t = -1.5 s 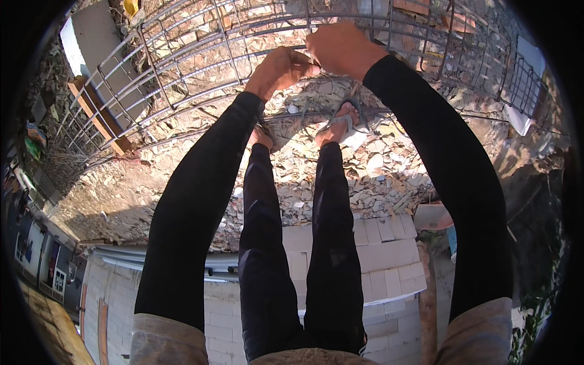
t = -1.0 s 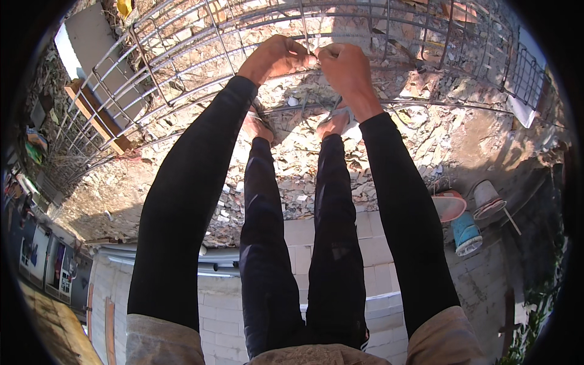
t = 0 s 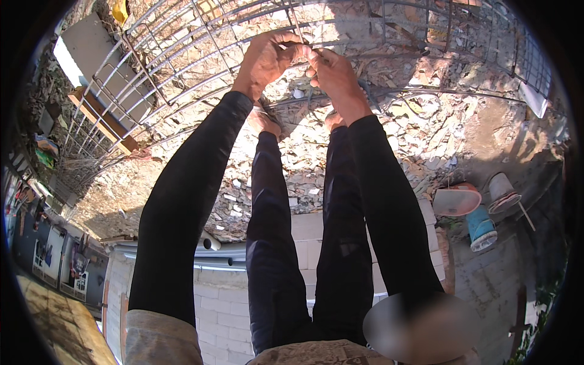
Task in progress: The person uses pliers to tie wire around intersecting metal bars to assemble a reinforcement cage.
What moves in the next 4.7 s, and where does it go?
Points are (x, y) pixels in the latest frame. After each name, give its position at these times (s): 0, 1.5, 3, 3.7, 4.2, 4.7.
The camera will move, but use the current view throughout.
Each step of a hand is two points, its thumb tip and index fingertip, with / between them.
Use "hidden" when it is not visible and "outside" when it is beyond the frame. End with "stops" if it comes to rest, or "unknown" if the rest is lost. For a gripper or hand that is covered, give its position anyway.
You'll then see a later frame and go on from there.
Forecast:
long-handled metal pliers: (403, 35) (403, 35) (403, 35) (403, 35) (439, 52) (538, 107)
left hand: (309, 51)/(306, 50) (304, 52)/(302, 49) (305, 55)/(300, 54) (299, 55)/(292, 54) stops
right hand: (308, 54)/(306, 62) (314, 60)/(316, 60) (308, 65)/(312, 58) (364, 64)/(389, 62) (451, 54)/(456, 49) (532, 79)/(512, 54)

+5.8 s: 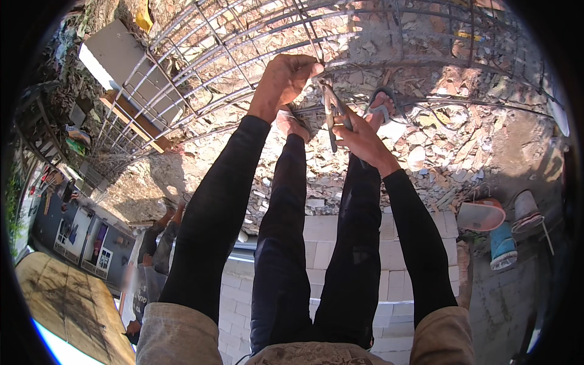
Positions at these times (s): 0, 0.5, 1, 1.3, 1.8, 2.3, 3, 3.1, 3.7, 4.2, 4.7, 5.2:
long-handled metal pliers: (334, 109) (340, 103) (333, 105) (358, 109) (365, 93) (362, 104) (339, 103) (343, 102) (344, 104) (336, 109) (341, 107) (343, 101)
left hand: (315, 63)/(317, 64) (314, 64)/(317, 65) (315, 68)/(313, 65) (327, 66)/(329, 66) (331, 82)/(331, 75) (331, 71)/(333, 66) (316, 65)/(319, 65) (317, 61)/(319, 66) (322, 54)/(308, 77) (321, 53)/(311, 73) (325, 55)/(312, 75) (323, 55)/(307, 74)
right hand: (333, 127)/(333, 101) (341, 117)/(339, 92) (341, 112)/(339, 100) (357, 101)/(358, 94) (362, 111)/(366, 102) (363, 101)/(354, 109) (336, 126)/(335, 131) (339, 122)/(341, 126) (343, 127)/(359, 118) (332, 140)/(331, 138) (343, 128)/(337, 135) (349, 122)/(366, 107)

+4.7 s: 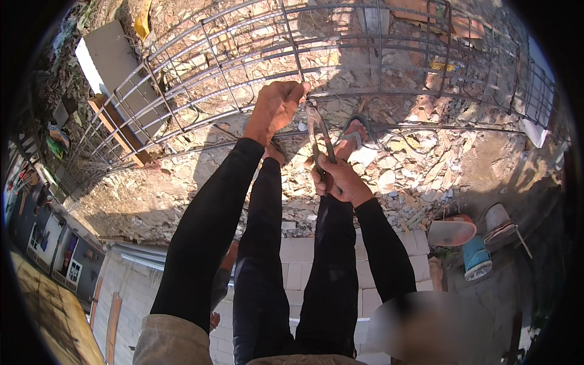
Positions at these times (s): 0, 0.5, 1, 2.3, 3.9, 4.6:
long-handled metal pliers: (318, 134) (321, 128) (320, 141) (340, 170) (343, 166) (340, 164)
left hand: (308, 85)/(294, 103) (307, 85)/(290, 102) (321, 88)/(309, 101) (156, 174)/(160, 173) (115, 143)/(121, 147) (105, 162)/(117, 165)
right hand: (319, 154)/(313, 160) (325, 148)/(341, 134) (318, 157)/(325, 143) (337, 153)/(333, 160) (340, 196)/(341, 175) (342, 202)/(340, 181)

